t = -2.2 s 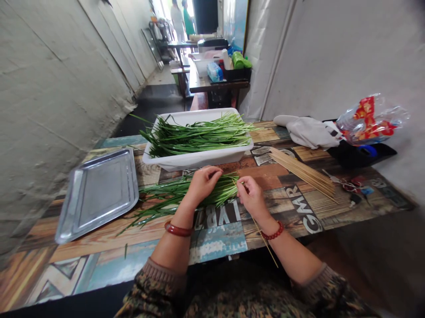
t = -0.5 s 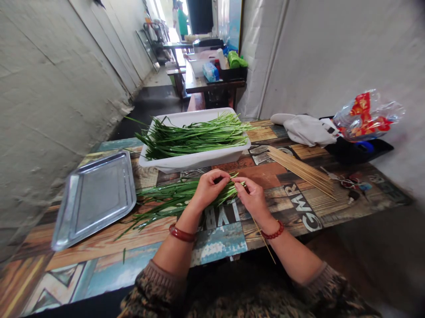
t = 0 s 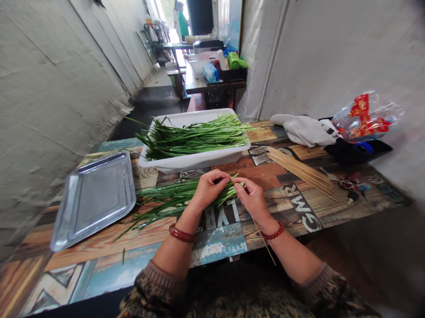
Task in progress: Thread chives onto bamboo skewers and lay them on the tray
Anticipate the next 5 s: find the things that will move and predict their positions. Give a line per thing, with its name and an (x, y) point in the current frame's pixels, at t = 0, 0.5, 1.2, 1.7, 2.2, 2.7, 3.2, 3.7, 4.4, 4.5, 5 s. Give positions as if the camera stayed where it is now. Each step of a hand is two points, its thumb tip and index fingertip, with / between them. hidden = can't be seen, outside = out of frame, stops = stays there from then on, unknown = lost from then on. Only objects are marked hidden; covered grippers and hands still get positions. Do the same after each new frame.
left hand: (230, 179)/(232, 181) (230, 179)/(233, 182) (229, 179)/(230, 181) (229, 181)/(232, 184) (234, 187)/(236, 183) (236, 190)/(234, 194) (224, 176)/(226, 178) (221, 180)/(223, 180) (220, 176)/(223, 175) (220, 177)/(222, 176) (226, 177)/(229, 178)
right hand: (236, 185)/(231, 182) (235, 185)/(232, 183) (236, 185)/(237, 173) (236, 184)/(238, 178) (239, 182)/(240, 177) (236, 182)/(235, 184) (235, 184)/(235, 186) (230, 190)/(230, 192) (231, 187)/(231, 188) (232, 187)/(231, 188) (234, 185)/(232, 183)

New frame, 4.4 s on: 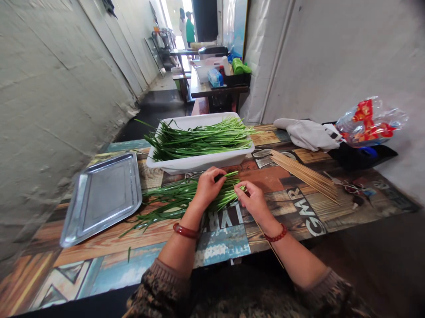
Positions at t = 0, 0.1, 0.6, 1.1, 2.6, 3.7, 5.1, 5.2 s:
bamboo skewer: (260, 227) (260, 227) (258, 224) (258, 224) (257, 224) (257, 217) (254, 221) (254, 221)
left hand: (225, 178)/(227, 177) (225, 179)/(226, 178) (230, 179)/(233, 179) (233, 180)/(234, 183) (235, 186)/(236, 191) (236, 185)/(233, 191) (234, 183)/(236, 179) (235, 183)/(237, 181)
right hand: (236, 189)/(235, 190) (236, 188)/(235, 190) (239, 187)/(236, 184) (239, 187)/(236, 183) (239, 187)/(242, 182) (256, 177)/(244, 180) (237, 186)/(237, 192) (238, 186)/(238, 193)

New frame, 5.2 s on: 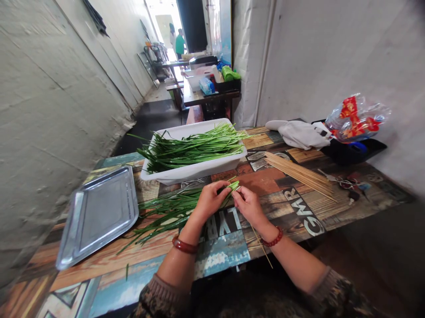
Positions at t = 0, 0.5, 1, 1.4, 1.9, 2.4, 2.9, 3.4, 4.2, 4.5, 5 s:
bamboo skewer: (252, 227) (260, 233) (261, 240) (261, 239) (261, 239) (261, 237) (258, 223) stops
bunch of green chives: (187, 213) (185, 216) (181, 223) (183, 221) (183, 220) (181, 218) (180, 212) (183, 213) stops
left hand: (230, 189)/(232, 187) (232, 194)/(234, 195) (222, 187)/(226, 187) (225, 197)/(225, 193) (226, 198)/(226, 195) (224, 187)/(223, 186) (221, 183)/(221, 184) (223, 184)/(225, 185) stops
right hand: (233, 192)/(234, 199) (234, 195)/(234, 199) (235, 206)/(240, 214) (236, 206)/(240, 214) (236, 205)/(239, 212) (235, 198)/(236, 204) (228, 189)/(227, 192) (229, 188)/(224, 185) stops

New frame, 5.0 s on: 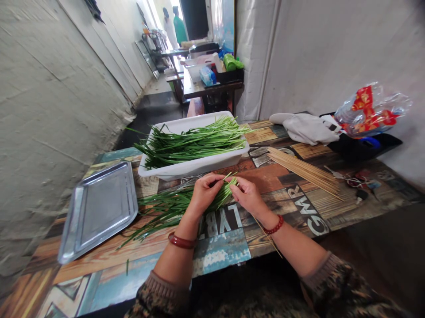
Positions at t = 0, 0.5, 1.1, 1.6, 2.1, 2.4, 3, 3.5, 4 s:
left hand: (224, 181)/(228, 179) (223, 182)/(227, 180) (223, 183)/(225, 185) (226, 185)/(229, 188) (229, 192)/(229, 194) (220, 183)/(223, 181) (221, 187)/(224, 188) (219, 180)/(222, 180) (222, 181)/(223, 182)
right hand: (230, 186)/(225, 182) (231, 186)/(231, 170) (230, 187)/(230, 176) (231, 186)/(234, 180) (232, 185)/(231, 182) stops

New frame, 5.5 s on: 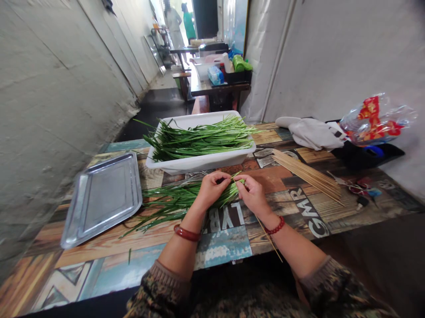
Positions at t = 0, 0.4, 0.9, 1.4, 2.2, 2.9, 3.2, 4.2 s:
left hand: (231, 179)/(233, 181) (231, 179)/(233, 180) (231, 180)/(233, 181) (232, 180)/(233, 184) (231, 180)/(233, 182) (232, 183)/(235, 183) (234, 185)/(231, 195) (227, 180)/(226, 181)
right hand: (237, 183)/(234, 181) (237, 183)/(234, 181) (237, 182)/(234, 181) (237, 183)/(234, 181) (237, 183)/(235, 172) (237, 182)/(237, 180) (238, 182)/(237, 182) (237, 181)/(235, 183)

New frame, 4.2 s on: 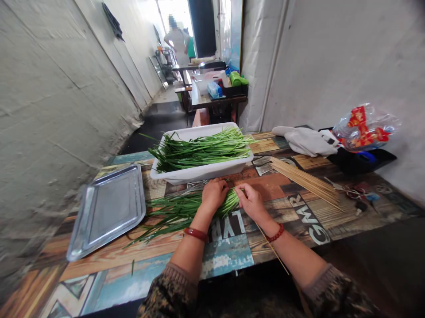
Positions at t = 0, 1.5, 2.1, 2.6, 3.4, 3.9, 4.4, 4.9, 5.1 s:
left hand: (228, 188)/(227, 189) (231, 187)/(232, 189) (232, 187)/(234, 189) (233, 188)/(235, 188) (233, 188)/(235, 190) (233, 189)/(235, 192) (232, 187)/(235, 189) (235, 190)/(236, 193) (236, 192)/(237, 192)
right hand: (237, 190)/(236, 192) (237, 192)/(235, 191) (238, 190)/(235, 190) (238, 190)/(235, 189) (238, 190)/(235, 189) (237, 190)/(236, 189) (238, 191)/(237, 179) (238, 190)/(238, 189) (240, 189)/(238, 185)

